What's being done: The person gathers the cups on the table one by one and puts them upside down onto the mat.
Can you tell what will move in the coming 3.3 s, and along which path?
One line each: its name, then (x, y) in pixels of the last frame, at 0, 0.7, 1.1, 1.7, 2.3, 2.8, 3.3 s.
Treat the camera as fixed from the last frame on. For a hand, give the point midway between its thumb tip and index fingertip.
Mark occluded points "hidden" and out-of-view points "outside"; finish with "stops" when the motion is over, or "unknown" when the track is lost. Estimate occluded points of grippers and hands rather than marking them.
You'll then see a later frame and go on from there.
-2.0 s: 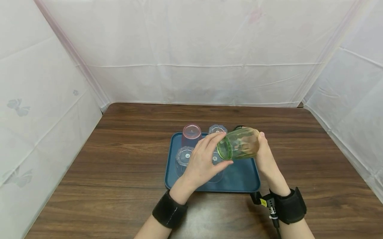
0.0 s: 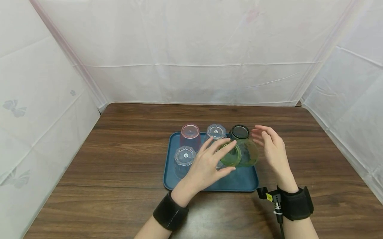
green translucent cup: (239, 153) (239, 157) (240, 160) (239, 165) stops
left hand: (231, 156) (235, 160) (237, 163) (238, 169) (238, 170) (239, 170) (243, 168)

